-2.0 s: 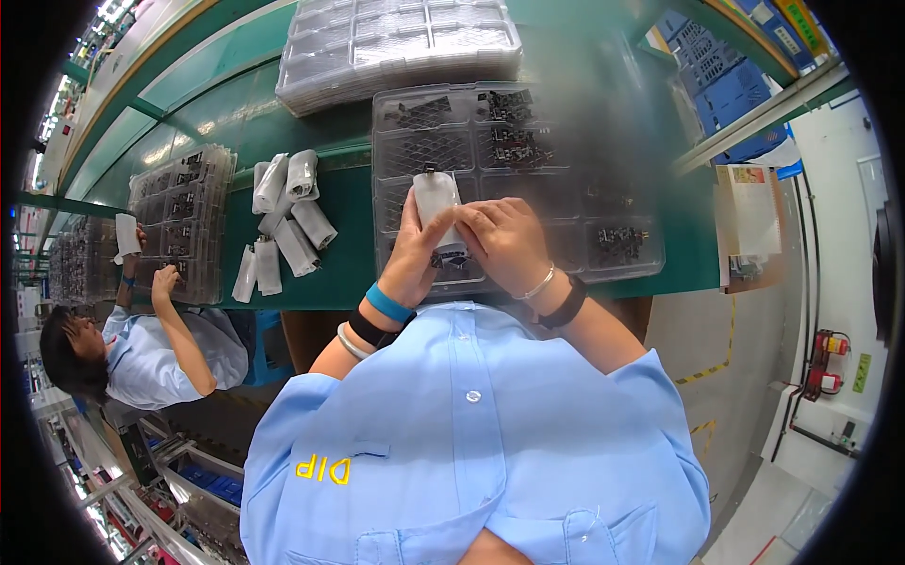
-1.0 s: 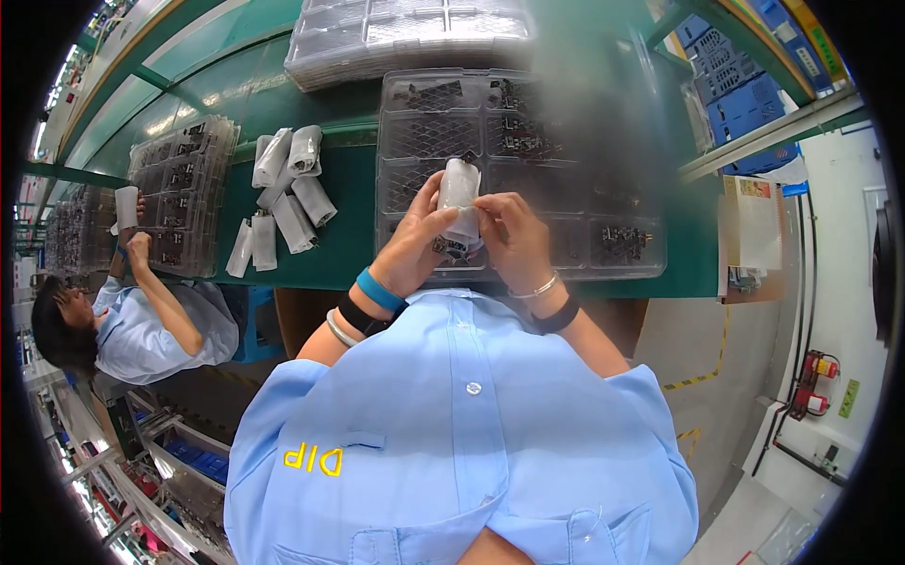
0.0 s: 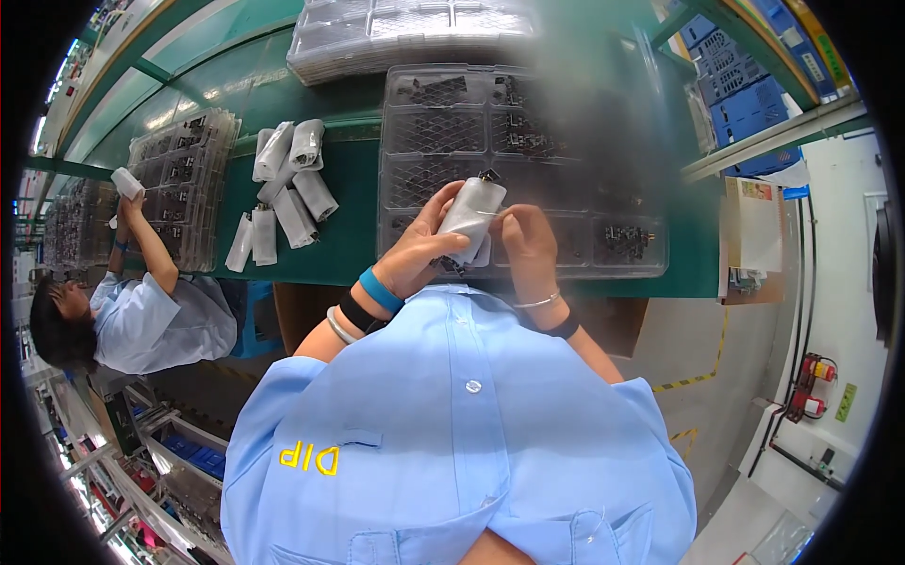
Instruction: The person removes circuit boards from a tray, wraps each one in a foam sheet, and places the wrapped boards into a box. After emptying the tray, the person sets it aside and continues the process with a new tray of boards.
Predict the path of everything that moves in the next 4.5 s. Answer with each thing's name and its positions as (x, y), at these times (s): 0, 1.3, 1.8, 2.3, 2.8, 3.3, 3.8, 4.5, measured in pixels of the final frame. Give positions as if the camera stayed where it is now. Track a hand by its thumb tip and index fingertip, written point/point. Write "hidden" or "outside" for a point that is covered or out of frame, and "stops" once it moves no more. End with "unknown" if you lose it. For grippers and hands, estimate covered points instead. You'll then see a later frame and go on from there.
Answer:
white foam sheet: (471, 215) (462, 201) (432, 184) (456, 186) (439, 189) (446, 197) (480, 181) (494, 155)
bunch of black circuit boards: hidden (472, 221) (442, 201) (466, 204) (448, 201) (452, 209) (442, 212) (441, 188)
left hand: (470, 239)/(467, 183) (444, 206)/(461, 189) (412, 193)/(437, 174) (430, 194)/(448, 176) (409, 201)/(426, 183) (414, 208)/(430, 184) (424, 183)/(456, 177) (440, 176)/(460, 170)
right hand: (502, 217)/(501, 214) (538, 187)/(533, 182) (584, 190)/(551, 170) (502, 196)/(491, 181) (491, 214)/(483, 184) (494, 197)/(492, 189) (511, 176)/(505, 173) (522, 126)/(510, 116)

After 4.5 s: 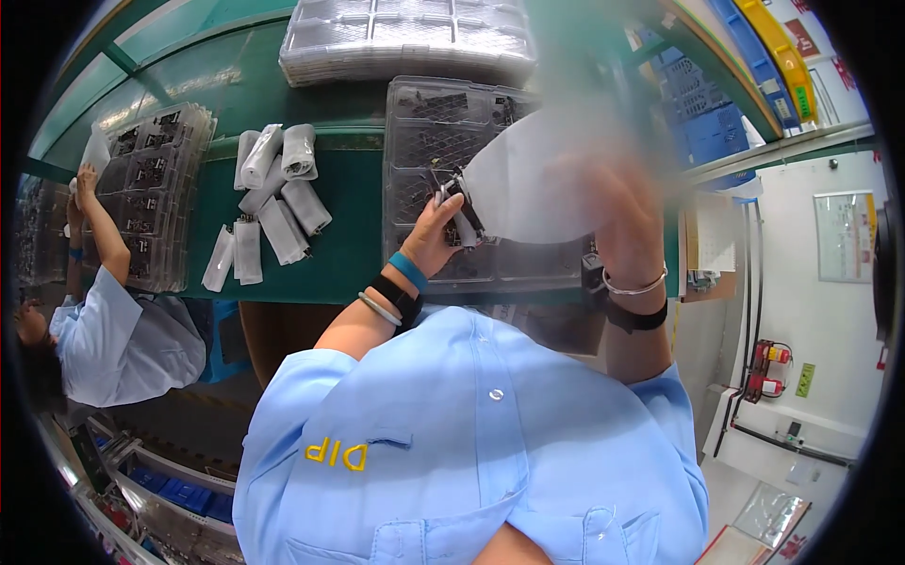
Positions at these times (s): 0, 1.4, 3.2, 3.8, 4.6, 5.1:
white foam sheet: (530, 181) (646, 194) hidden hidden hidden hidden
bunch of black circuit boards: (455, 205) (452, 206) (428, 220) (476, 210) (516, 225) (480, 230)
black circuit board: hidden hidden hidden hidden (542, 205) (595, 247)
left hand: (459, 194)/(470, 187) (460, 196)/(461, 195) (428, 218)/(423, 205) (494, 234)/(494, 211) (522, 238)/(526, 211) (483, 230)/(484, 218)
right hand: (593, 169)/(577, 156) (750, 215)/(757, 173) (576, 340)/(580, 330) (490, 236)/(487, 226) (530, 222)/(528, 214) (610, 256)/(605, 246)

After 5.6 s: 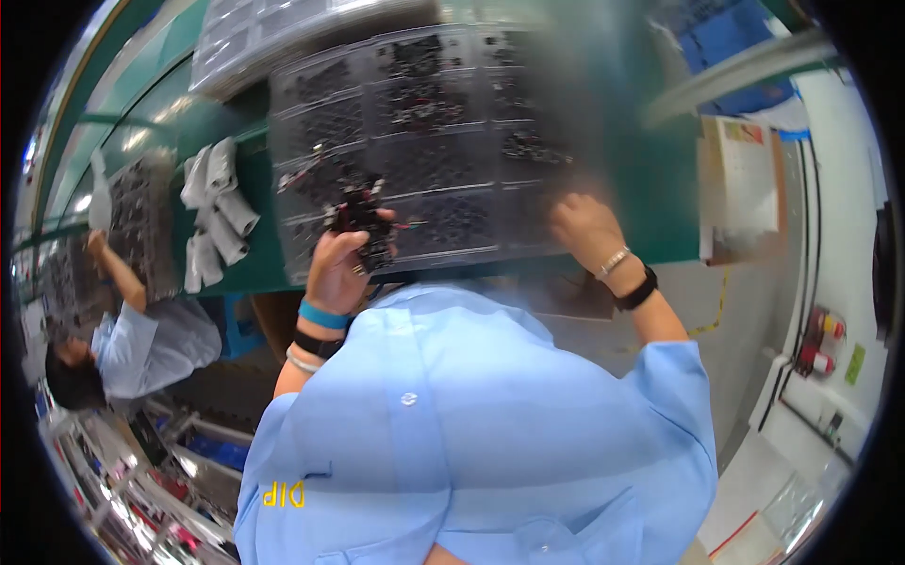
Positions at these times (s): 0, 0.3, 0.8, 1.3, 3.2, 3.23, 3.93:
bunch of black circuit boards: (361, 226) (373, 223) (353, 233) (354, 231) (348, 247) (349, 247) hidden
black circuit board: hidden hidden (399, 180) (426, 153) stops
black circuit board: hidden hidden hidden hidden (434, 212) (436, 213) (445, 236)
left hand: (362, 232)/(374, 202) (374, 230)/(383, 197) (351, 234)/(359, 210) (348, 223)/(355, 204) (335, 225)/(352, 212) (335, 226)/(351, 212) unknown
right hand: (560, 224)/(558, 214) (446, 215)/(440, 197) (422, 187)/(417, 173) (443, 144)/(447, 132) (471, 193)/(471, 183) (472, 195)/(472, 185) (473, 237)/(463, 224)

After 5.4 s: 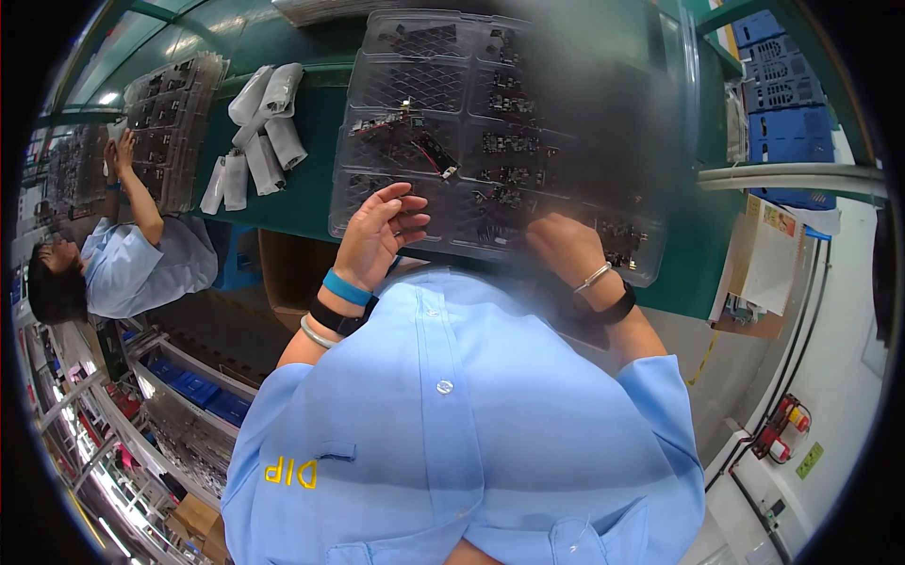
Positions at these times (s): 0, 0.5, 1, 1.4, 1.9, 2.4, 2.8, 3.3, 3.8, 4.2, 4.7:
black circuit board with red wire: (434, 155) (435, 153) (449, 170) (450, 165) (436, 32) (403, 33) (403, 33) (403, 33) (403, 33) hidden hidden
black circuit board with white connector: (379, 123) (379, 123) (391, 123) (359, 134) (334, 154) (338, 141) (346, 154) (376, 148) (395, 131) hidden hidden
left hand: (396, 201)/(407, 186) (372, 159)/(371, 138) (376, 135)/(381, 118) (353, 141)/(356, 126) (333, 173)/(333, 156) (319, 167)/(324, 139) (332, 162)/(325, 122) (357, 173)/(367, 148) (368, 175)/(380, 152) (323, 175)/(333, 160) (293, 100)/(270, 81)
right hand: (533, 239)/(534, 230) (456, 181)/(458, 165) (471, 149)/(474, 138) (471, 174)/(480, 166) (461, 38)/(459, 32) (409, 60)/(412, 47) (369, 143)/(367, 137) (399, 149)/(400, 133) (420, 127)/(420, 112) (456, 38)/(452, 33) (431, 54)/(425, 46)

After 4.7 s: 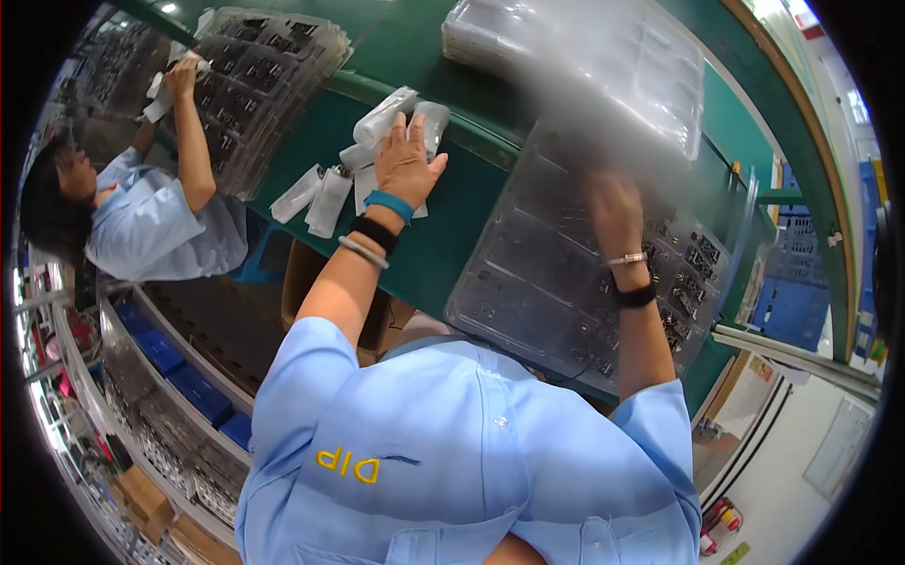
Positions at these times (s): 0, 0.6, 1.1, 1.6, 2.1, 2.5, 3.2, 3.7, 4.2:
white foam sheet: (428, 127) (473, 167) (572, 298) (579, 357) (559, 333) (463, 309) (456, 326) (474, 320) (471, 322)
left hand: (436, 150)/(421, 116) (454, 178)/(458, 148) (538, 330)/(545, 271) (565, 371)/(567, 317) (555, 347)/(552, 292) (477, 326)/(461, 269) (463, 337)/(463, 283) (468, 343)/(473, 290) (470, 332)/(480, 255)
right hand: (597, 190)/(596, 180) (543, 246)/(550, 216) (548, 340)/(586, 279) (566, 380)/(587, 346) (562, 367)/(574, 348) (487, 336)/(487, 328) (478, 350)/(479, 347) (519, 328)/(514, 316) (493, 334)/(495, 322)

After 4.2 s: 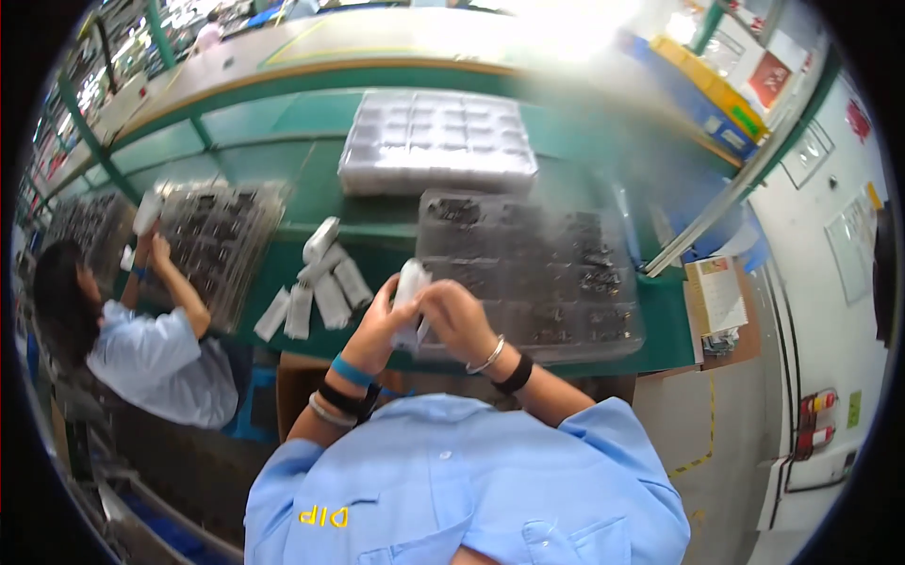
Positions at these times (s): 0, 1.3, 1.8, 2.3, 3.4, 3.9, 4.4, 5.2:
white foam sheet: (410, 299) (490, 255) (505, 227) (533, 218) (587, 206) (562, 238) (599, 403) (646, 402)
bunch of black circuit boards: hidden (450, 291) (464, 290) (464, 286) (471, 288) (468, 292) (465, 296) (426, 284)
left hand: (412, 305)/(406, 277) (457, 278)/(470, 277) (469, 276)/(476, 281) (476, 276)/(479, 281) (471, 274)/(475, 279) (476, 290)/(480, 285) (466, 293)/(465, 288) (419, 277)/(421, 281)
right hand: (428, 302)/(428, 297) (520, 225)/(518, 216) (550, 183)/(537, 175) (588, 161)/(563, 145) (700, 139)/(694, 126) (692, 144)/(702, 131) (708, 395)/(702, 388) (647, 406)/(646, 404)

